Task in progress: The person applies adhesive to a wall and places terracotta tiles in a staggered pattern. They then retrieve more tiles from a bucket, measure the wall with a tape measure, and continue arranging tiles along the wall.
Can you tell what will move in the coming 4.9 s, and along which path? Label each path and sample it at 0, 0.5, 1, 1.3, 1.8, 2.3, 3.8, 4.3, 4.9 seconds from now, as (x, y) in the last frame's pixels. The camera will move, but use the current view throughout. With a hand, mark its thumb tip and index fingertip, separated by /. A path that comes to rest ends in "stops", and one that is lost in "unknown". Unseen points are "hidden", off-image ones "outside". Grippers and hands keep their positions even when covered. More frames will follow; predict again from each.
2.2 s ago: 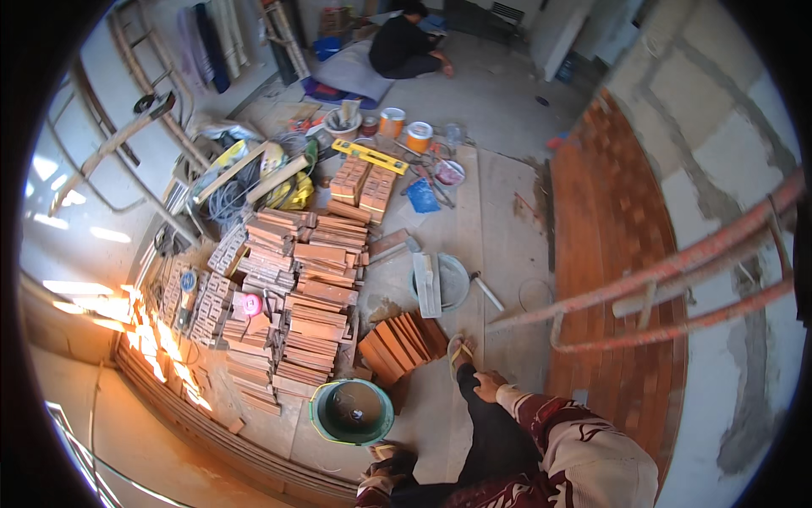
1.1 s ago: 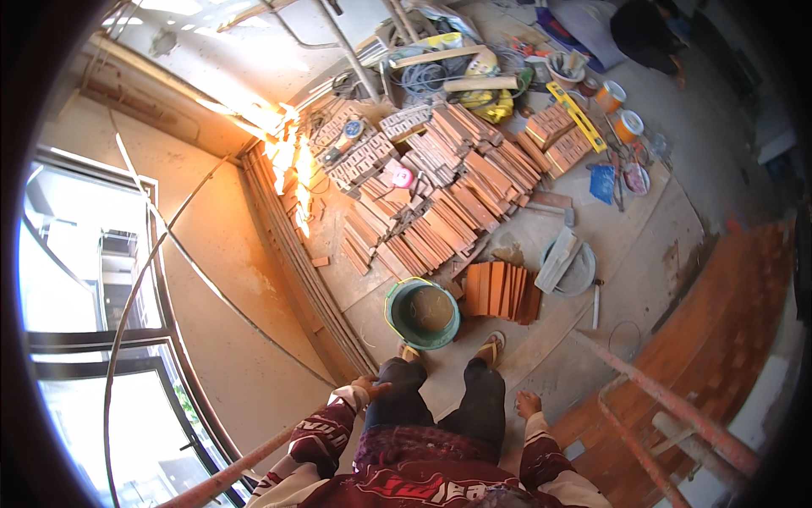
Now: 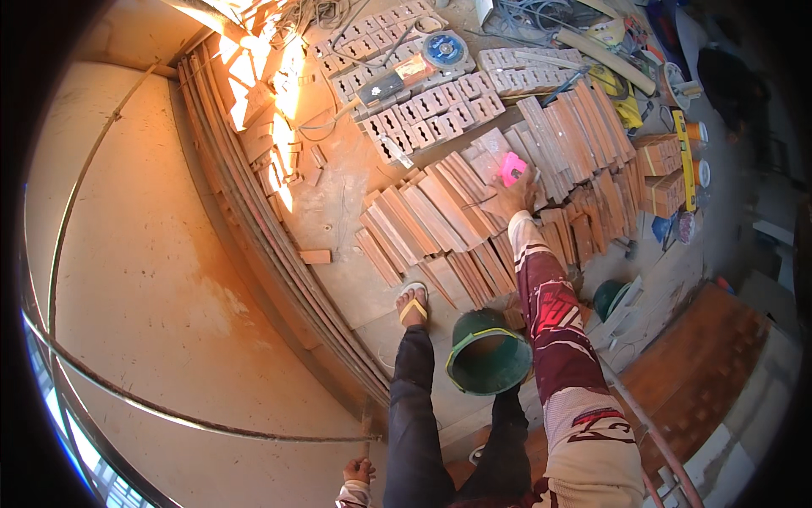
pink tape measure: (513, 169) (518, 189) (542, 446) (576, 505) outside outside outside outside outside
left hand: (365, 457)/(365, 455) (355, 419)/(352, 415) (517, 437)/(510, 415) (586, 473)/(578, 449) outside/(567, 492) (586, 497)/(579, 492) outside outside outside
right hand: (500, 181)/(533, 166) (507, 202)/(537, 179) (521, 465)/(567, 444) outside outside/(571, 507) outside/(581, 507) outside outside outside

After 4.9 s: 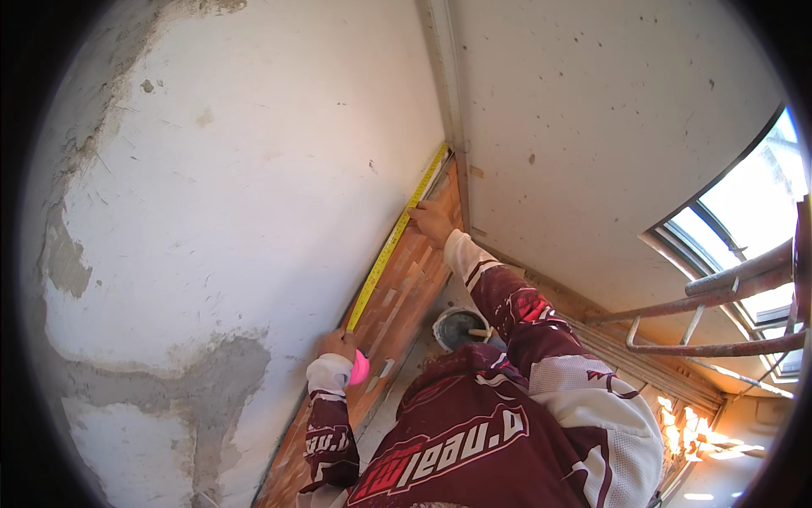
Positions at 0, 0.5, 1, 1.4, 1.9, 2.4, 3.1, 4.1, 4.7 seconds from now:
pink tape measure: (357, 368) (373, 357) (374, 359) (374, 360) (375, 362) (376, 362) (383, 372) (410, 455) (402, 457)
left hand: (348, 333)/(347, 339) (364, 325)/(363, 328) (366, 327)/(369, 335) (371, 328)/(374, 337) (371, 332)/(374, 340) (372, 333)/(376, 341) (368, 342)/(370, 348) (401, 433)/(404, 438) (393, 436)/(396, 440)
right hand: (407, 209)/(402, 210) (430, 230)/(427, 226) (525, 340)/(531, 337) (517, 328)/(522, 324) (518, 331)/(524, 326) (517, 329)/(523, 323) (517, 327)/(521, 323) (397, 279)/(400, 278) (391, 266)/(393, 261)

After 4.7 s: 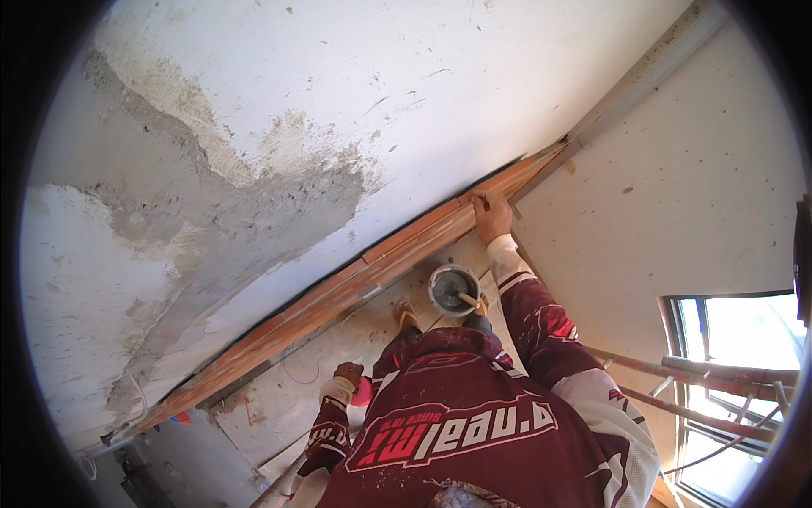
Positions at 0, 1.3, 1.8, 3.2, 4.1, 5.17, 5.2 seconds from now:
pink tape measure: (360, 392) (387, 393) (411, 394) (457, 434) (474, 341) (457, 366) (458, 366)
left hand: (361, 367)/(360, 372) (378, 377)/(378, 377) (399, 386)/(399, 381) (431, 439)/(432, 434) (473, 422)/(460, 415) outside outside
right hand: (474, 198)/(476, 195) (477, 195)/(479, 190) (485, 317)/(483, 306) (474, 349)/(466, 338) (460, 338)/(459, 336) (445, 376)/(444, 364) (447, 377)/(446, 363)

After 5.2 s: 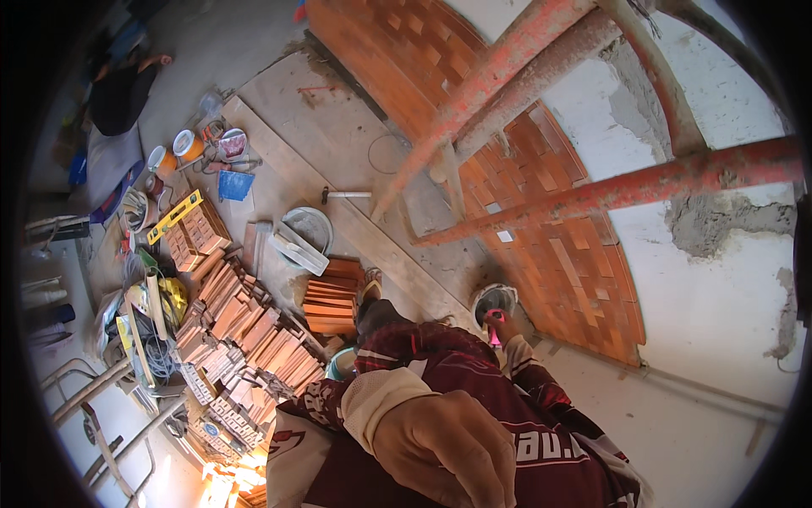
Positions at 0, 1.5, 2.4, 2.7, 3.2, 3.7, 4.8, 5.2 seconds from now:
pink tape measure: (495, 326) (474, 319) (470, 316) (472, 313) (488, 312) (468, 311) (374, 157) (333, 93)
left hand: (449, 501)/(492, 491) outside unknown
right hand: (485, 318)/(488, 314) (458, 317)/(467, 314) (455, 316)/(463, 313) (456, 318)/(468, 310) (473, 314)/(485, 304) (455, 313)/(458, 307) (382, 258)/(383, 252) (311, 93)/(342, 95)

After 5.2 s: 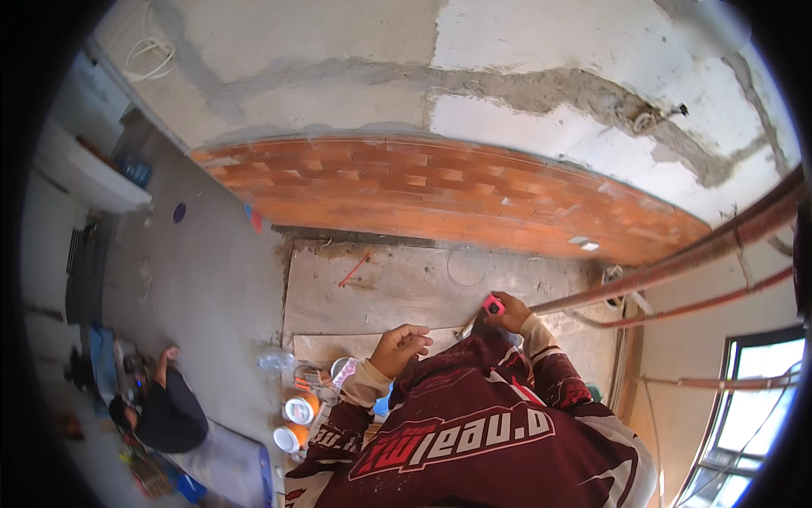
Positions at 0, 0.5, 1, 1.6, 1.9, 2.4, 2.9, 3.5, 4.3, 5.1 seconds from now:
pink tape measure: (494, 306) (427, 340) (478, 321) (507, 338) (497, 373) (440, 415) (447, 402) (453, 406) (449, 399) (458, 398)
left hand: (421, 339)/(427, 331) (420, 326)/(422, 326) (409, 286)/(405, 283) (458, 268)/(456, 259) (451, 269)/(450, 262) (393, 257)/(392, 257) (422, 253)/(421, 251) (393, 264)/(391, 264) stops
right hand: (486, 323)/(491, 297) (419, 360)/(427, 320) (473, 336)/(479, 303) (496, 348)/(507, 324) (485, 374)/(497, 367) (433, 402)/(438, 407) (442, 393)/(449, 398) (447, 396)/(453, 401) (440, 388)/(448, 395) (455, 390)/(463, 393)

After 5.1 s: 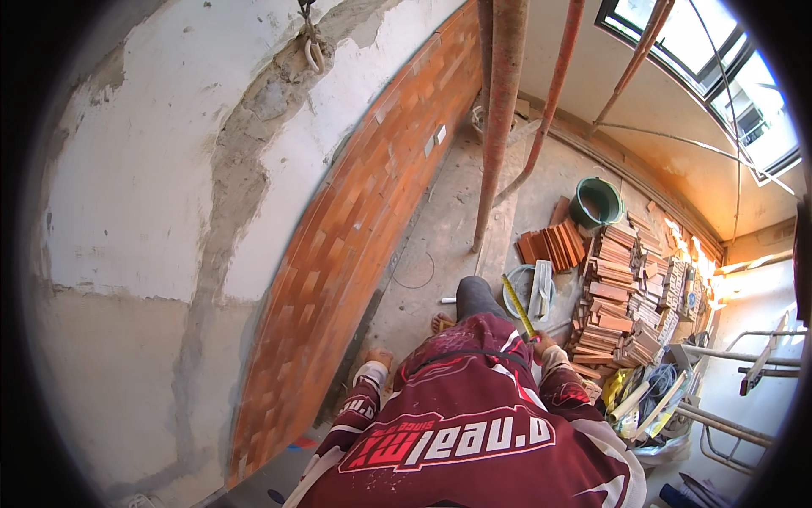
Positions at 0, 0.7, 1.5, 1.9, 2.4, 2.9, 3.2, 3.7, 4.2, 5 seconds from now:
pink tape measure: (534, 342) (539, 334) (504, 286) (499, 296) (527, 306) (547, 301) (557, 250) (553, 187) (539, 176) (559, 181)
left hand: (389, 354)/(387, 354) (398, 362)/(396, 362) (395, 368)/(392, 368) (394, 363)/(392, 364) (385, 362)/(386, 362) (399, 304)/(396, 303) (453, 205)/(441, 196) (481, 142)/(454, 139) (480, 140)/(447, 134) (493, 128)/(484, 132)
right hand: (526, 343)/(532, 334) (525, 339)/(535, 325) (490, 292)/(498, 271) (485, 302)/(492, 283) (516, 309)/(528, 293) (537, 293)/(546, 288) (547, 247)/(555, 241) (546, 189)/(548, 182) (536, 181)/(532, 171) (552, 184)/(545, 176)

